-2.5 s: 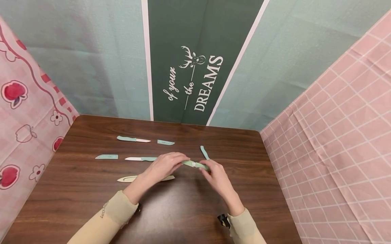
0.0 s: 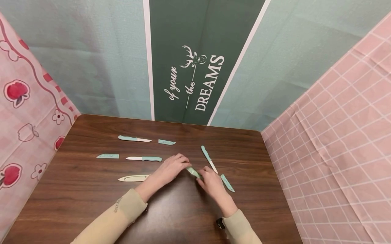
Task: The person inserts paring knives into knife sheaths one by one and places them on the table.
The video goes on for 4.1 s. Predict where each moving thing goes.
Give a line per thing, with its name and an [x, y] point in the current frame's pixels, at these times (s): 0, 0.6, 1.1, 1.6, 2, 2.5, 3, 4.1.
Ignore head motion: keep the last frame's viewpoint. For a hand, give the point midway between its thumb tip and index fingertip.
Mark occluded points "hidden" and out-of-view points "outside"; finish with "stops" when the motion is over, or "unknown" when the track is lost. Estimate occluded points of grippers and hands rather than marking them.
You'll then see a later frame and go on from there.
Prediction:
left hand: [190, 168] [192, 172] [191, 172] [191, 171] [191, 171] [192, 172] [192, 171] [177, 164]

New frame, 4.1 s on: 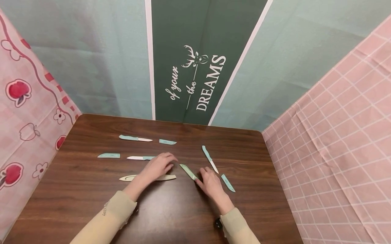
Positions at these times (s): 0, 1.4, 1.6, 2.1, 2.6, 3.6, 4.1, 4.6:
left hand: [178, 164] [120, 156] [118, 156] [114, 156] stops
right hand: [201, 179] [173, 162] [169, 161] [161, 160] [154, 161] [155, 160] stops

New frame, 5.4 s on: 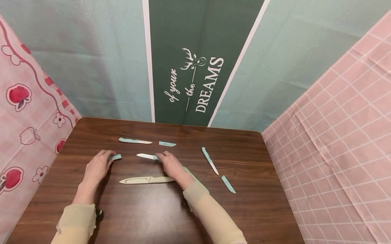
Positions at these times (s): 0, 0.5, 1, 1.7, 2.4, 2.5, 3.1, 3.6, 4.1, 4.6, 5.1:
blue-handled paring knife: [155, 157] [159, 156] [161, 154] [164, 152] [166, 150] [166, 150] [167, 150] [166, 152] stops
blue knife sheath: [115, 157] [123, 152] [129, 149] [140, 149] [143, 148] [144, 148] [147, 149] [149, 150] stops
left hand: [115, 158] [123, 153] [129, 150] [141, 150] [144, 149] [144, 149] [148, 149] [150, 151] [152, 153] stops
right hand: [161, 158] [164, 159] [166, 155] [168, 153] [170, 151] [170, 151] [171, 152] [169, 152] [169, 153] [172, 154] [172, 154]

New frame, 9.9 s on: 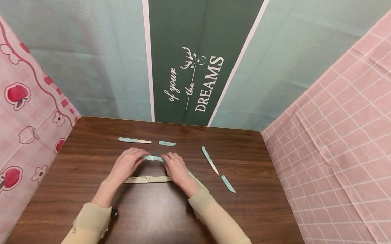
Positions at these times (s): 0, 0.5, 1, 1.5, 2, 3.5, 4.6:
blue knife sheath: [147, 157] [145, 160] [144, 161] [143, 162] [143, 162] [143, 162] [139, 162]
left hand: [148, 158] [146, 160] [145, 162] [144, 163] [144, 163] [145, 163] [142, 151]

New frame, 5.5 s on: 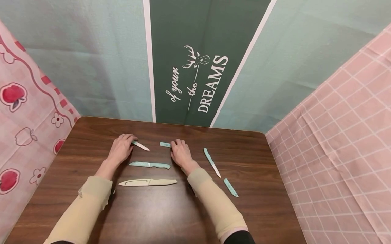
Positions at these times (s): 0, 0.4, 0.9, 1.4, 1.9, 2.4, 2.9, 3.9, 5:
blue-handled paring knife: [134, 142] [135, 144] [135, 144] [136, 146] [135, 148] [135, 150] [139, 147] [149, 145] [150, 147]
blue knife sheath: [167, 144] [166, 144] [165, 147] [167, 151] [171, 152] [172, 154] [174, 152] [174, 148] [172, 149]
left hand: [135, 143] [135, 143] [135, 144] [135, 146] [134, 149] [134, 150] [137, 148] [148, 146] [150, 147]

